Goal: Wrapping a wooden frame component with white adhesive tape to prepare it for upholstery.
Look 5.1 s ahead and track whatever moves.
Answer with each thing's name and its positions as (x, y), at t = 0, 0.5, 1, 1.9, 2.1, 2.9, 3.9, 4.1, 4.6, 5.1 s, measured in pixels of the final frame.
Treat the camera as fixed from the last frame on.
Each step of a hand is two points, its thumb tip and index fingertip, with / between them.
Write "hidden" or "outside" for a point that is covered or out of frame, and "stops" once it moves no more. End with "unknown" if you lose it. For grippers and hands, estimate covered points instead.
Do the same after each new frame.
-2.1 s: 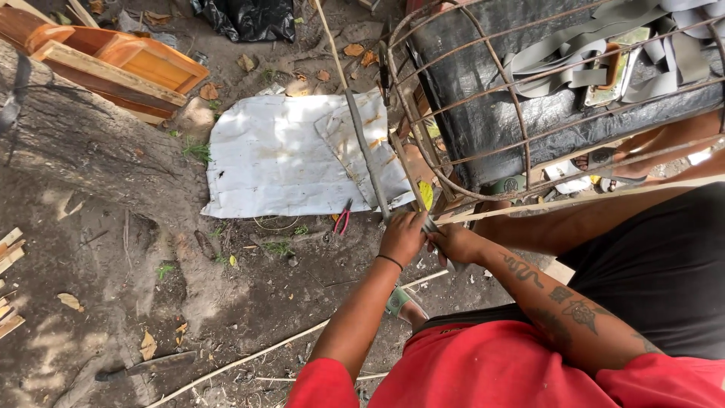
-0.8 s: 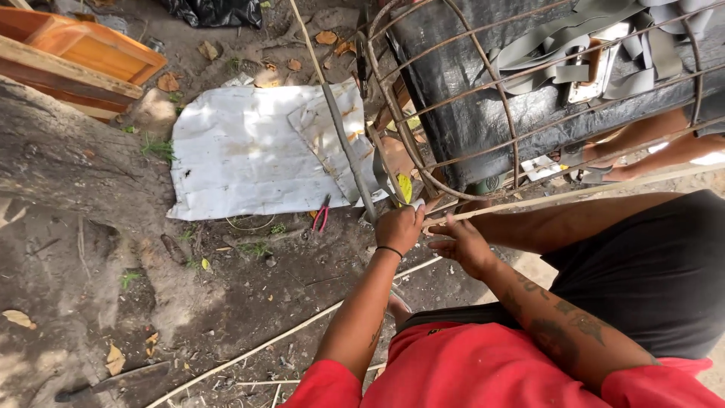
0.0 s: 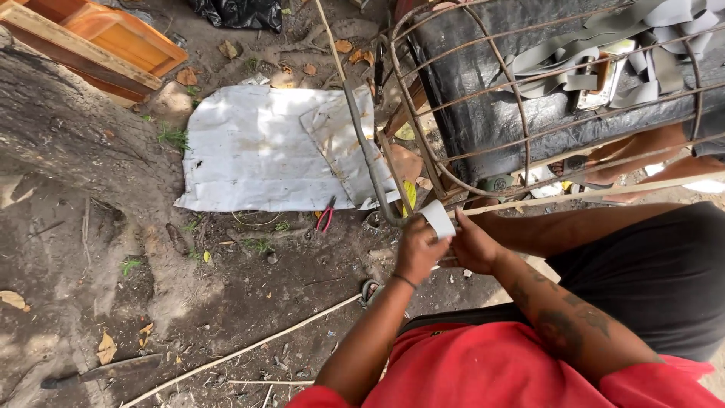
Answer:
thin bent wooden frame, partly wrapped: (383, 201) (382, 201) (379, 195) (382, 195) (382, 197) (386, 189) (379, 180) (378, 173) (379, 193) (381, 197)
grey-white tape strip: (438, 219) (452, 303) (437, 232) (434, 232) (431, 260) (434, 217) (428, 218) (417, 190) (436, 207) (412, 243)
left hand: (455, 237)/(441, 245) (411, 251)/(410, 233) (429, 228)/(426, 218) (457, 252)/(451, 250) (435, 310)/(434, 304) (442, 227)/(424, 205) (442, 196)/(431, 215) (451, 197)/(434, 215) (463, 222)/(450, 222) (334, 261)/(329, 265)
right hand: (455, 213)/(429, 239) (432, 227)/(438, 246) (439, 244)/(445, 262) (439, 209)/(419, 224) (435, 217)/(425, 235) (432, 225)/(442, 243) (435, 223)/(446, 233) (424, 215)/(432, 218) (444, 199)/(423, 225) (438, 216)/(433, 232)

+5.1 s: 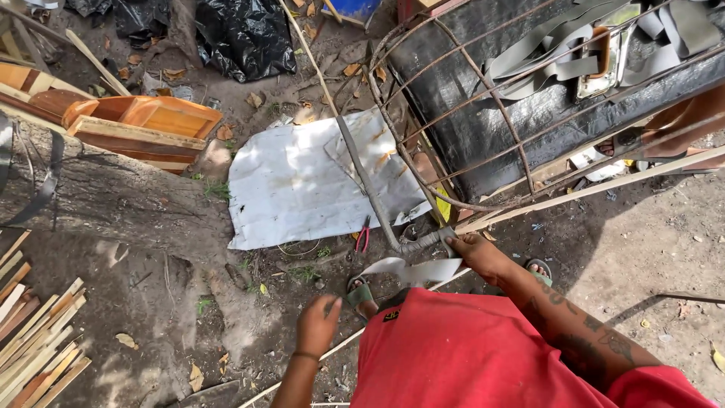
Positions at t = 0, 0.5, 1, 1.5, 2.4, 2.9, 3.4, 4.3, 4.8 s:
thin bent wooden frame, partly wrapped: (386, 228) (384, 226) (379, 211) (383, 225) (385, 225) (387, 227) (385, 224) (378, 212) (384, 227)
grey-white tape strip: (425, 270) (451, 238) (439, 236) (444, 216) (449, 224) (474, 247) (455, 234) (439, 233) (444, 228)
left hand: (344, 301)/(343, 304) (446, 239)/(440, 234) (452, 226)/(441, 242) (450, 215)/(439, 242) (451, 234)/(438, 245) (451, 238)/(446, 236) (448, 234)/(448, 232) (454, 207)/(448, 242) (458, 236)/(449, 243)
right hand: (447, 239)/(445, 256) (454, 245)/(462, 261) (451, 230)/(463, 243) (449, 235)/(459, 249) (446, 239)/(447, 227) (560, 291)/(561, 290) (448, 236)/(460, 252) (453, 220)/(459, 227) (462, 215)/(441, 239)

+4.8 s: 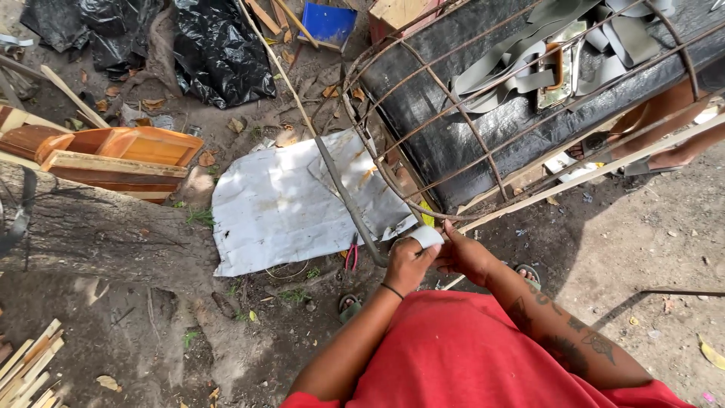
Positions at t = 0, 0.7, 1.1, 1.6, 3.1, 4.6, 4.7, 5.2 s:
thin bent wooden frame, partly wrapped: (368, 240) (363, 232) (371, 240) (368, 238) (370, 240) (357, 230) (363, 233) (365, 240)
grey-white tape strip: (426, 237) (427, 272) (432, 300) (447, 254) (438, 285) (434, 236) (426, 215) (475, 285)
left hand: (439, 243)/(432, 251) (405, 270)/(397, 236) (390, 319)/(378, 312) (433, 241)/(432, 241) (429, 314)/(429, 312) (444, 217)/(441, 240) (444, 218)/(437, 240) (454, 308)/(451, 300)
right hand: (442, 222)/(425, 247) (438, 246)/(438, 261) (446, 242)/(450, 258) (440, 245)/(453, 259) (437, 231)/(432, 247) (444, 238)/(447, 237) (448, 242)/(449, 241) (444, 232)/(441, 253)

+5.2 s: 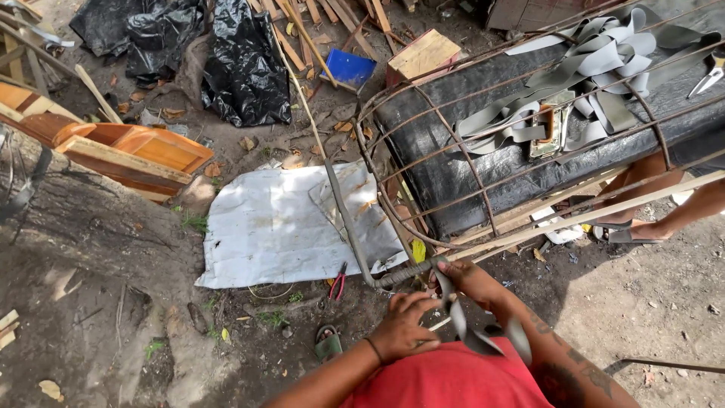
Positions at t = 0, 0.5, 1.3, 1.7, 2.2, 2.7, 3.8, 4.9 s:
grey-white tape strip: (462, 321) (450, 274) (446, 268) (444, 282) (457, 276) (467, 313) (485, 316) (444, 250)
left hand: (439, 341)/(437, 333) (441, 269)/(437, 272) (450, 255)/(444, 277) (453, 315)/(449, 319) (443, 267)/(440, 274) (449, 277)/(445, 275) (454, 331)/(464, 323) (454, 258)/(453, 263)
right hand: (438, 265)/(432, 285) (456, 282)/(466, 303) (452, 264)/(450, 276) (453, 266)/(448, 280) (460, 281)/(465, 293) (460, 274)/(467, 284) (450, 259)/(453, 284) (449, 248)/(447, 250)

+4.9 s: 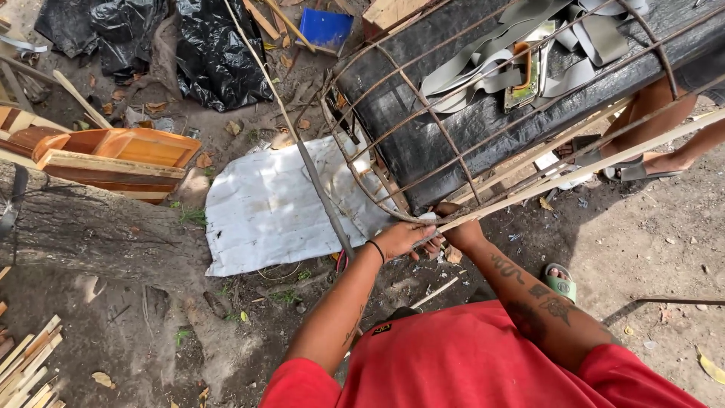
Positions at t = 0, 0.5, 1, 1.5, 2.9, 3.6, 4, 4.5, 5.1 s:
grey-white tape strip: (427, 219) (420, 230) (408, 230) (415, 230) (437, 220) (443, 197) (458, 271) (451, 269) (437, 199)
left hand: (436, 227)/(439, 231) (433, 244)/(431, 240) (431, 256)/(436, 239) (437, 270)/(436, 233) (439, 232)/(445, 207) (438, 229)/(448, 201) (433, 296)/(445, 297) (441, 233)/(451, 204) (450, 224)/(449, 205)
right hand: (433, 216)/(431, 218) (437, 228)/(431, 241) (426, 224)/(431, 246) (429, 219)/(427, 242) (440, 218)/(458, 233) (446, 219)/(446, 221) (443, 221)/(437, 232) (446, 241)/(452, 258) (441, 207)/(445, 202)

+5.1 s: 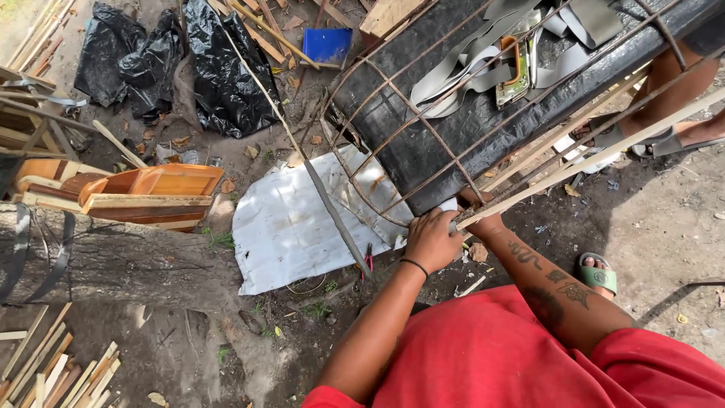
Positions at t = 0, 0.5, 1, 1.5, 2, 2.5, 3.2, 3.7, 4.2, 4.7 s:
grey-white tape strip: (449, 206) (454, 226) (467, 251) (458, 224) (442, 211) (468, 257) (456, 211) (446, 211) (455, 219) (459, 221)
left hand: (459, 235)/(457, 214) (454, 275)/(464, 248) (446, 238)/(459, 214) (458, 238)/(457, 216) (448, 239)/(452, 214) (443, 255)/(454, 229) (452, 209)/(445, 234) (451, 217)/(443, 238) (460, 234)/(448, 236) (463, 234)/(451, 236)
right hand: (457, 211)/(461, 207) (471, 211)/(447, 242) (458, 240)/(469, 258) (453, 224)/(468, 233) (455, 236)/(455, 237) (454, 231)/(470, 256) (456, 223)/(463, 231) (466, 246)/(470, 245) (463, 229)/(474, 224) (471, 235)/(473, 232)

